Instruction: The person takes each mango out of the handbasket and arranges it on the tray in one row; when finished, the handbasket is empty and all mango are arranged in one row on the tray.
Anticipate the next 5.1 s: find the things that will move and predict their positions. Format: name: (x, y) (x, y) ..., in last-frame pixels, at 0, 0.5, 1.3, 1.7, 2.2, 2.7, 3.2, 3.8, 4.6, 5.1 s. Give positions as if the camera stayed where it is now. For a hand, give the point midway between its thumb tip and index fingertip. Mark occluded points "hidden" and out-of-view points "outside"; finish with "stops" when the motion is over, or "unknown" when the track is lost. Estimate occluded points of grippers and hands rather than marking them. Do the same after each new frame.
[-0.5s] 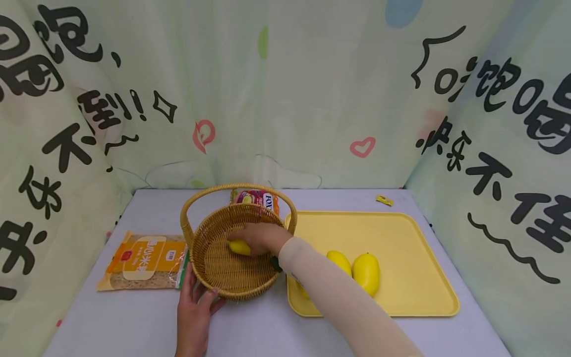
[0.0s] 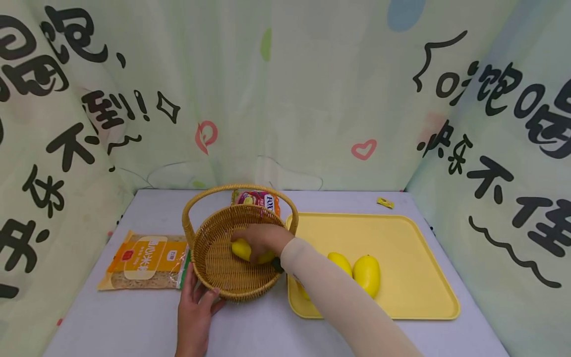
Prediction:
yellow mango: (252, 251) (253, 250) (246, 251) (244, 253) (251, 261) (276, 272) (307, 280) (351, 281) (391, 286) (405, 281)
right hand: (250, 252) (249, 248) (241, 244) (241, 245) (251, 250) (275, 260) (307, 267) (350, 265) (388, 266) (402, 263)

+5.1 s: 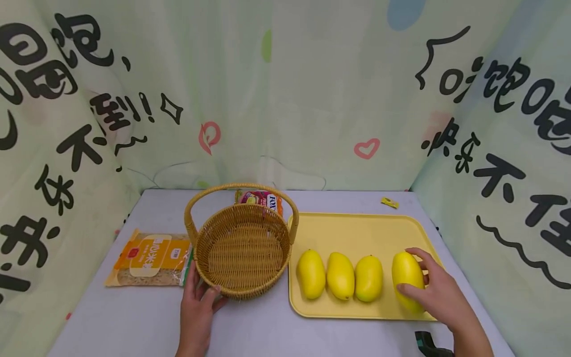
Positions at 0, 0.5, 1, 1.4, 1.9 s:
yellow mango: (409, 282) (398, 274) (395, 277) stops
right hand: (405, 263) (397, 259) (393, 262) stops

